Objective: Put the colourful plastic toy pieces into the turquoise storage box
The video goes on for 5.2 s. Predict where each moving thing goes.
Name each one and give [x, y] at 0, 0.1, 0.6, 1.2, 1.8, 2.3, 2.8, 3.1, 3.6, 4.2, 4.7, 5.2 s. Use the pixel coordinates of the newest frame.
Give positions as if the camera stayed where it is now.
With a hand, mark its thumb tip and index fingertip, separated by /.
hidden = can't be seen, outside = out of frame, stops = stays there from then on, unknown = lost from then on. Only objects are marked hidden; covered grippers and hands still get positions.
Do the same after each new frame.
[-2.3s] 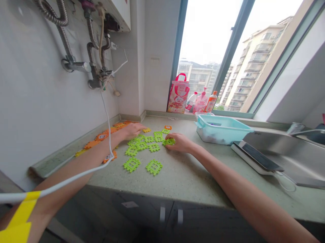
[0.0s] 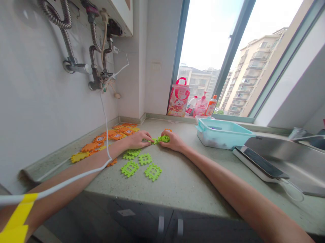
stack of green toy pieces: [164, 139] [165, 136] [160, 138] [160, 138] [154, 136] [161, 135] [162, 136] [153, 142] [157, 137] [156, 137] [161, 136] [155, 146]
green lattice toy piece: [145, 159] [145, 159] [145, 159] [145, 159] [145, 159] [145, 159] [145, 159] [145, 159] [145, 159] [145, 159] [154, 153] hidden
left hand: [151, 145]/[154, 144] [151, 143]/[155, 141] [141, 139]/[147, 140] [134, 139]/[144, 140] [136, 140]/[143, 140] [133, 146]/[135, 143] [148, 142]/[144, 144] [140, 149]/[136, 147] [147, 142]/[137, 145] [147, 143]/[138, 144] [150, 153]/[140, 149] [144, 137]/[138, 145]
right hand: [160, 143]/[161, 137] [161, 139]/[162, 135] [156, 142]/[157, 136] [156, 142]/[158, 134] [149, 141]/[152, 133] [156, 141]/[158, 133] [157, 141]/[160, 133] [150, 148]/[152, 138] [151, 143]/[155, 133] [151, 144]/[154, 134] [155, 142]/[158, 132] [153, 154]/[151, 142]

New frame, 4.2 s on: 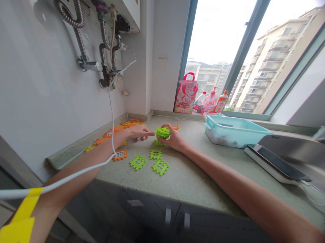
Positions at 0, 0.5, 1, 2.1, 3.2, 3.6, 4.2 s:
stack of green toy pieces: [163, 133] [168, 132] [162, 141] hidden hidden hidden hidden
green square toy piece: [138, 162] [138, 162] [138, 162] [138, 162] [138, 163] [155, 143] [167, 144]
green square toy piece: [160, 167] [160, 167] [160, 167] [160, 167] [160, 167] [160, 167] [174, 137]
green lattice toy piece: [155, 155] [161, 148] hidden [161, 145] [167, 143] [162, 158] [173, 136]
left hand: [154, 138]/[146, 139] [157, 148]/[148, 144] [151, 132]/[145, 140] [158, 143]/[162, 136] [141, 156]/[147, 149] [154, 141]/[149, 139] [161, 135]/[150, 140]
right hand: [158, 140]/[161, 130] [162, 138]/[165, 127] [160, 149]/[158, 137] [217, 115]/[218, 109] [168, 146]/[168, 143] [165, 164]/[161, 156] [170, 143]/[170, 137]

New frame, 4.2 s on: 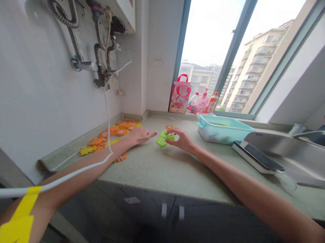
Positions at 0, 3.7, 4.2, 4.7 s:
right hand: [165, 142]/[165, 136] [182, 138]/[182, 138] [182, 136]/[181, 136] [170, 138]/[173, 126]

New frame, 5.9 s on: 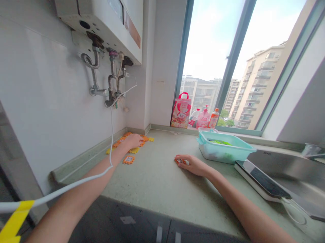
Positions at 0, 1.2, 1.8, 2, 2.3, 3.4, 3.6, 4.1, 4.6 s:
stack of orange toy pieces: hidden [174, 158] [181, 159] [184, 158] [184, 159] [175, 162] [181, 155] [170, 164] [206, 140]
orange square toy piece: hidden [169, 163] [173, 169] [172, 167] [171, 164] hidden hidden hidden hidden
right hand: [179, 164]/[174, 160] [179, 160]/[177, 155] [181, 160]/[179, 157] [184, 157]/[183, 153] [183, 161]/[182, 156] [173, 163]/[169, 159] [177, 156]/[175, 152] [168, 165]/[165, 160] [203, 137]/[202, 132]

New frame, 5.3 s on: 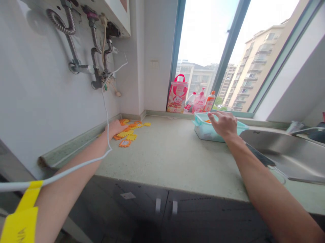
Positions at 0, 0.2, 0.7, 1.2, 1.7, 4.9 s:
bunch of orange toy pieces: hidden [121, 122] [119, 119] [154, 130] [162, 139] [180, 140]
left hand: [129, 126]/[121, 125] [126, 122]/[119, 124] [122, 116]/[121, 120] [152, 116]/[155, 119] [167, 128]/[165, 132] [123, 138]/[122, 133]
right hand: [210, 114]/[210, 114] [201, 116]/[200, 116] [187, 127]/[184, 127] [160, 148]/[161, 136] [168, 139]/[167, 142] [174, 139]/[172, 134]

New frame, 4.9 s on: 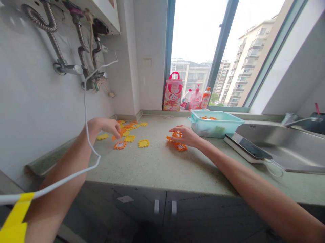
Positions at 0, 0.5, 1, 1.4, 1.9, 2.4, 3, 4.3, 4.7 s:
orange toy piece with white window: [120, 145] [125, 147] [142, 156] [165, 147] [165, 148] [165, 148] [164, 148] hidden hidden
bunch of orange toy pieces: [177, 138] [175, 138] [182, 132] [181, 144] [180, 145] [178, 142] [176, 137] [165, 143] [168, 143]
left hand: [118, 139]/[117, 135] [126, 152]/[129, 145] [142, 161]/[146, 152] [169, 151]/[169, 141] [130, 127]/[116, 127] [122, 129]/[116, 125] [165, 140]/[168, 135] [124, 125]/[120, 122] [123, 123]/[117, 124]
right hand: [171, 138]/[168, 133] [172, 141]/[168, 136] [181, 134]/[175, 132] [181, 142]/[177, 142] [179, 149]/[178, 144] [179, 149]/[179, 143] [174, 140]/[175, 139] [159, 151]/[162, 140] [161, 150]/[165, 142]

